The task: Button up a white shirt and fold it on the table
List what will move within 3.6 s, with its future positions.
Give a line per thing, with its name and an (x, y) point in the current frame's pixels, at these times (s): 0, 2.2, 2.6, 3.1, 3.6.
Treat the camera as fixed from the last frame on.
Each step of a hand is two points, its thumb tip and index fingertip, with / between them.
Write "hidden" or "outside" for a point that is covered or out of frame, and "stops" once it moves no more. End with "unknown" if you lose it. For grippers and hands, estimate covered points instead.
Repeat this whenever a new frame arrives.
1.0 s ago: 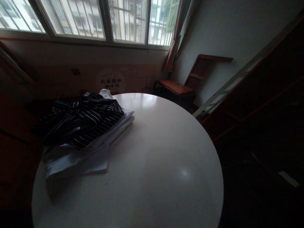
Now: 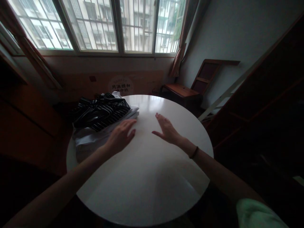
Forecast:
left hand: (137, 133)/(138, 125) (75, 205)/(88, 181) (139, 146)/(137, 135) (142, 143)/(140, 132) unknown
right hand: (152, 133)/(155, 116) (157, 137)/(155, 123) (153, 149)/(153, 136) (152, 144)/(153, 132) (152, 144)/(153, 133)

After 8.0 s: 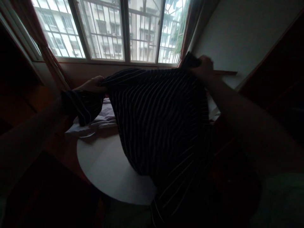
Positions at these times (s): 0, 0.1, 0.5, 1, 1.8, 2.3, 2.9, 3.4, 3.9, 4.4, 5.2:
black shirt with white stripes: (159, 124) (147, 136) (136, 139) (142, 138) (147, 131) (149, 132) (146, 133) (148, 135) (150, 123) (145, 130) (148, 126)
left hand: (109, 88)/(111, 85) (107, 86)/(105, 80) (129, 126)/(125, 123) (126, 130)/(129, 127) (133, 136)/(130, 137) (133, 132)/(130, 135) (103, 138)/(105, 137) (127, 157)/(132, 152) (148, 131)/(149, 124) (147, 147)/(144, 148) (148, 134)/(148, 134)
right hand: (186, 70)/(185, 72) (173, 82)/(175, 80) (157, 110)/(157, 108) (164, 136)/(164, 137) (147, 144)/(149, 146) (159, 145)/(162, 147) (208, 128)/(205, 126) (172, 142)/(169, 135) (156, 123)/(153, 122) (164, 122)/(163, 122) (151, 132)/(151, 131)

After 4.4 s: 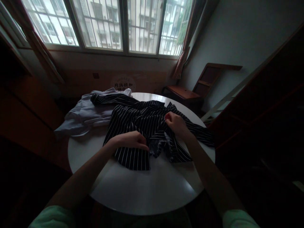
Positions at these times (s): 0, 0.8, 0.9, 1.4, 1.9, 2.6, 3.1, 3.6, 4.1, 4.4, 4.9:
black shirt with white stripes: (145, 129) (148, 124) stops
left hand: (147, 148)/(143, 149) (148, 134)/(148, 133) (149, 134)/(147, 131) (152, 134)/(149, 135) (152, 134)/(152, 137) (147, 133)/(147, 134) (146, 145)/(140, 140) (150, 136)/(147, 133) (152, 138)/(148, 136) (151, 136)/(149, 138) (152, 135)/(149, 137)
right hand: (166, 120)/(165, 120) (151, 131)/(151, 130) (152, 130)/(152, 129) (151, 131)/(151, 130) (149, 132)/(151, 131) (156, 126)/(158, 126) (156, 132)/(156, 130) (151, 134)/(151, 133) (152, 134)/(152, 134) (151, 133)/(154, 133) (152, 130)/(154, 131)

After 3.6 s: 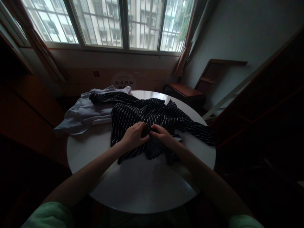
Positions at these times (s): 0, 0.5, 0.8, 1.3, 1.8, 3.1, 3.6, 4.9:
black shirt with white stripes: (146, 123) (146, 124) (146, 124) (147, 124) (150, 125) (148, 128) (150, 128) (151, 129)
left hand: (148, 135)/(146, 132) (150, 137)/(146, 135) (150, 135)/(147, 137) (150, 134)/(148, 136) (142, 128)/(138, 128) unknown

